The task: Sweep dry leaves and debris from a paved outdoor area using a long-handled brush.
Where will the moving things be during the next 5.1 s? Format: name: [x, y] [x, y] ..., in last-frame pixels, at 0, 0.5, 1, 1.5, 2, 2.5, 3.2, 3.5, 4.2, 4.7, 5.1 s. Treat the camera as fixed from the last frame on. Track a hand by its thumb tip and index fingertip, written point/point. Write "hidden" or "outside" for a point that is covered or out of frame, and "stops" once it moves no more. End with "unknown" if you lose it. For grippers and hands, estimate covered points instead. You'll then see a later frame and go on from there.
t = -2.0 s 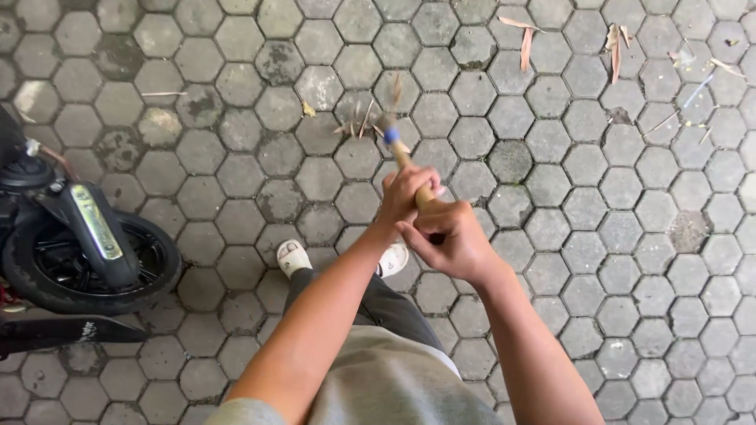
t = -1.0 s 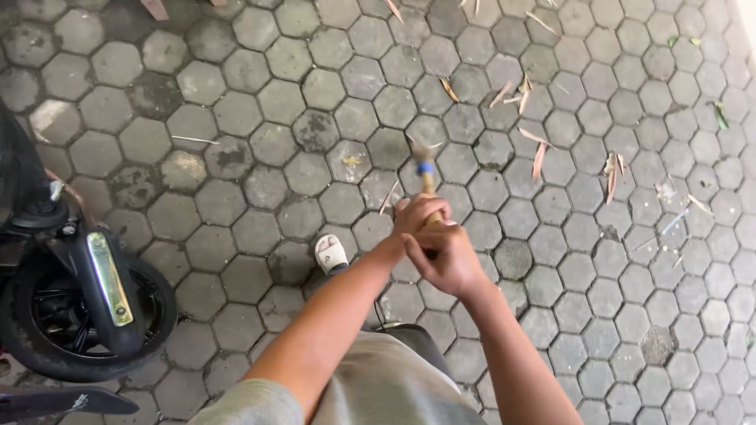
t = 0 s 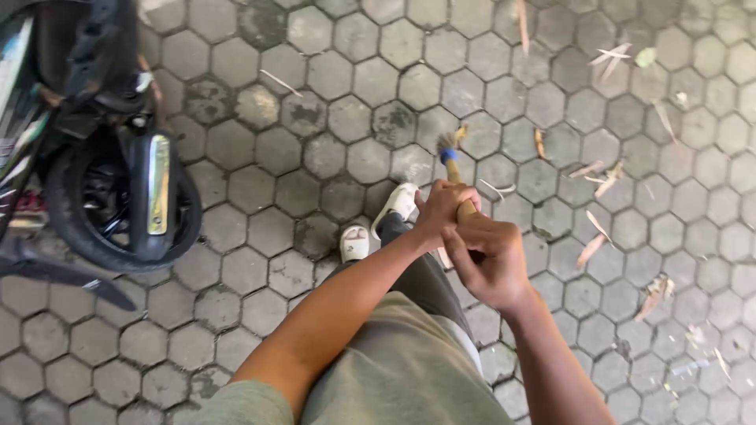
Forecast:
bamboo-handled broom with blue collar: [459, 192] [372, 97] [297, 4] outside outside outside outside outside outside outside outside
left hand: [483, 228]/[473, 212] [410, 126]/[397, 121] [340, 46]/[329, 38] [346, 18]/[335, 11] outside outside outside outside outside outside outside
right hand: [445, 234]/[458, 252] [450, 96]/[473, 126] outside outside outside outside outside outside outside outside outside

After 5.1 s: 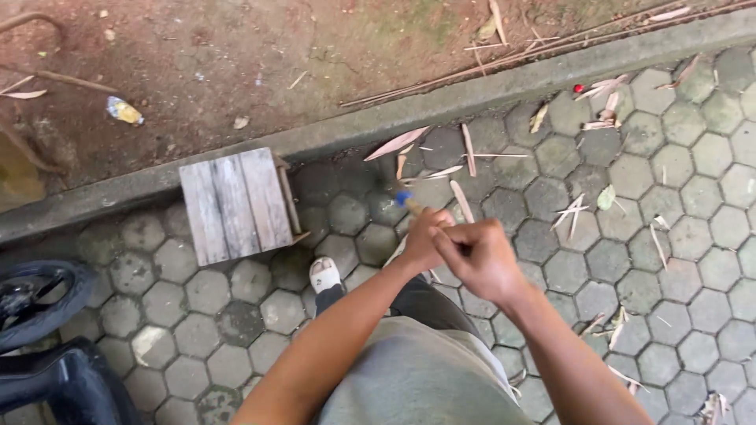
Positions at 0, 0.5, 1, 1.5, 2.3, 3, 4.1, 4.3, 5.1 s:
bamboo-handled broom with blue collar: [428, 220] [451, 184] [584, 155] [516, 195] [500, 279] outside [183, 262] [189, 255] [183, 251]
broad long dry leaf: [397, 143] [397, 143] [573, 94] [531, 132] stops
left hand: [454, 242]/[447, 236] [481, 206]/[467, 200] [605, 179]/[591, 176] [526, 217]/[518, 208] [526, 266]/[512, 264] [344, 402]/[329, 401] [193, 242]/[178, 227] [196, 234]/[182, 221] [192, 233]/[186, 227]
right hand: [429, 234]/[454, 254] [494, 185]/[515, 214] [618, 163]/[632, 189] [586, 188]/[597, 222] [612, 254]/[602, 297] outside [260, 191]/[272, 191] [273, 194]/[291, 185] [260, 199]/[274, 199]

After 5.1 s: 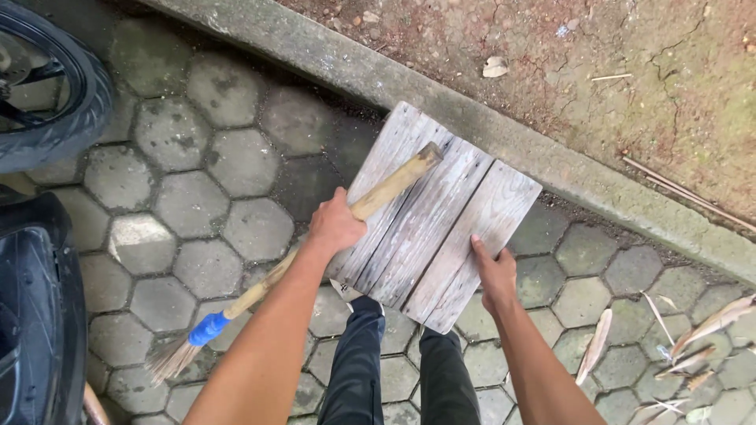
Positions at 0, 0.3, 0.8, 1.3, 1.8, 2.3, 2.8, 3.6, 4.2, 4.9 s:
bamboo-handled broom with blue collar: [321, 237] [325, 241] [328, 225] [313, 215] [255, 223] [132, 174] [111, 149] [181, 287] outside outside
small wooden stool: [435, 217] [435, 219] [440, 211] [428, 215] [390, 203] [281, 156] [270, 140] [245, 134] stops
left hand: [356, 225]/[343, 197] [359, 225]/[347, 205] [366, 213]/[351, 196] [350, 211]/[344, 195] [299, 210]/[291, 200] [173, 152]/[164, 153] [127, 111]/[126, 104] [213, 250]/[203, 232] outside outside
right hand: [476, 240]/[481, 243] [488, 239]/[486, 242] [488, 230]/[486, 240] [484, 227]/[488, 237] [458, 214]/[460, 224] [365, 165]/[370, 172] [335, 142]/[352, 151] [183, 266]/[225, 176] unknown

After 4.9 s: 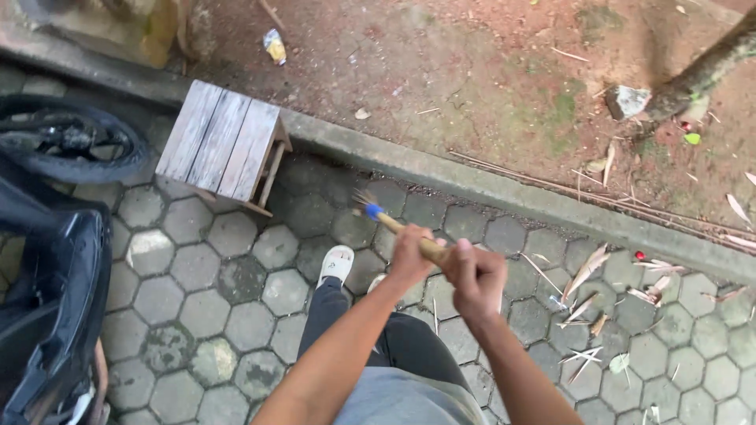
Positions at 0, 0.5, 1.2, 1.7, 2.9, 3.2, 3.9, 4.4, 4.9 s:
bamboo-handled broom with blue collar: [413, 240] [477, 186] [292, 17] outside outside outside outside outside outside
yellow and white wrapper: [274, 46] [274, 46] [274, 46] [274, 46] [274, 46] [281, 29] [266, 40] [309, 64] [350, 88]
left hand: [443, 243]/[430, 247] [497, 216]/[492, 208] [342, 69]/[325, 63] [391, 70]/[379, 58] [335, 29]/[329, 16] outside [279, 27]/[266, 20] [292, 30]/[281, 27] [311, 36]/[303, 17]
right hand: [462, 244]/[457, 280] [611, 191]/[560, 244] outside/[299, 20] outside outside outside outside outside outside

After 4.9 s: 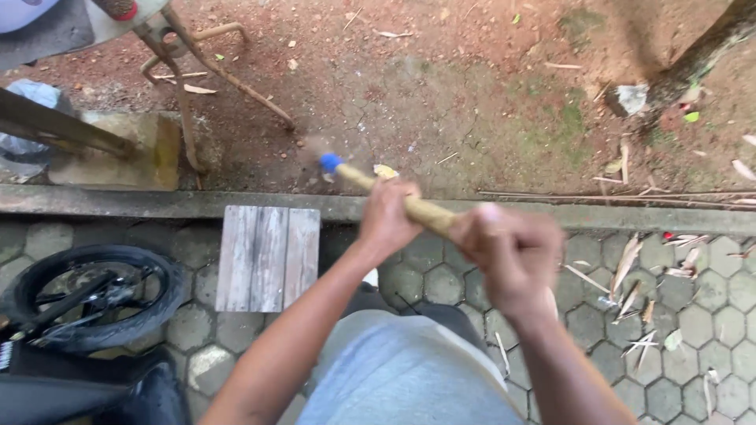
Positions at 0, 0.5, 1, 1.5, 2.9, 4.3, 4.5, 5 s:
bamboo-handled broom with blue collar: [390, 196] [483, 236] [503, 216] [567, 220] [725, 223] outside outside outside
yellow and white wrapper: [385, 172] [632, 199] stops
left hand: [422, 219]/[414, 207] [504, 259]/[498, 245] [513, 247]/[502, 235] [562, 241]/[554, 233] [664, 232]/[668, 227] outside outside outside
right hand: [488, 208]/[483, 259] [579, 242]/[559, 292] [623, 266]/[597, 307] [639, 260]/[616, 281] outside outside outside outside

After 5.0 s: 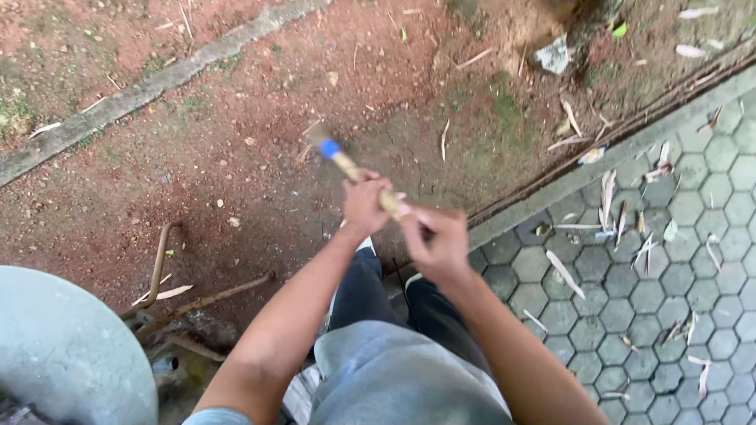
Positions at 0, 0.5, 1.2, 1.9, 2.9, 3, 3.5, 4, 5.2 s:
bamboo-handled broom with blue collar: [369, 185] [444, 203] [450, 186] [435, 194] [547, 223] [528, 220] [689, 266] [657, 235] [693, 49]
left hand: [403, 204]/[389, 194] [460, 223]/[453, 212] [473, 208]/[460, 201] [452, 223]/[445, 209] [544, 253]/[539, 239] [530, 247]/[522, 236] [658, 292]/[656, 279] [628, 255]/[626, 243] [654, 120]/[652, 108]
right hand: [405, 211]/[412, 229] [508, 237]/[497, 271] [467, 219]/[480, 254] [465, 213]/[471, 244] [632, 259]/[598, 292] [603, 253]/[579, 277] outside [752, 273]/[723, 287] outside

